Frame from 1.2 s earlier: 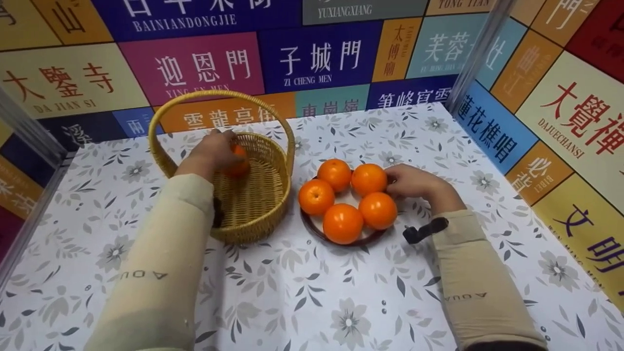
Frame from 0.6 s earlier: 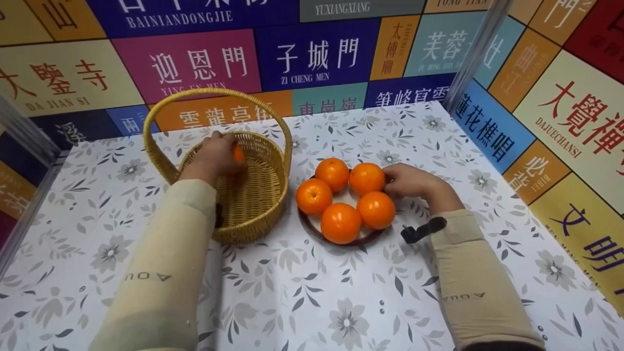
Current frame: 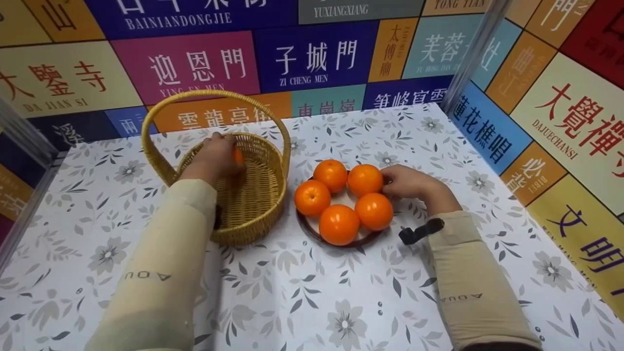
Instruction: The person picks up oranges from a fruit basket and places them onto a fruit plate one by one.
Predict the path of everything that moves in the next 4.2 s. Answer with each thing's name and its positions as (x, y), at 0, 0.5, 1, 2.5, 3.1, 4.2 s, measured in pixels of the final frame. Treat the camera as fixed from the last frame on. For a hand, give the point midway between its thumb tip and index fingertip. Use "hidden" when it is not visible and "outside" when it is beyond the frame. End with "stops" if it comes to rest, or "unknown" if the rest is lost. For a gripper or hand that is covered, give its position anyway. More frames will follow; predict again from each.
orange: (229, 159) (229, 154) (223, 151) (259, 178) (281, 180) (338, 179)
left hand: (247, 150) (248, 148) (242, 144) (277, 172) (298, 176) (358, 177)

